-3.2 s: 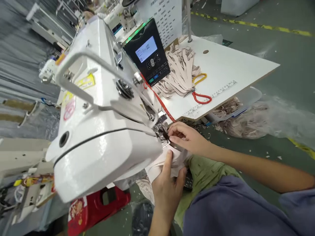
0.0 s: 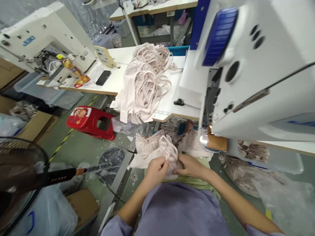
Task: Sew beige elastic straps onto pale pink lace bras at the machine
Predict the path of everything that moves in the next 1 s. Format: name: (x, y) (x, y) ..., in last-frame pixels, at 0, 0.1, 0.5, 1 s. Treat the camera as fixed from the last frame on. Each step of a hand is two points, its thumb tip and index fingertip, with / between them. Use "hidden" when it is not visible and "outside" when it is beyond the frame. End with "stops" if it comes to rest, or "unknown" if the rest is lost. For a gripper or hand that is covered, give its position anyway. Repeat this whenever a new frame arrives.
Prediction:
pale pink lace bra: (163, 155) (192, 173) (238, 192) (228, 172)
left hand: (164, 159)/(159, 169) (183, 157)/(177, 165) (227, 157)/(217, 160) (227, 168)/(228, 167)

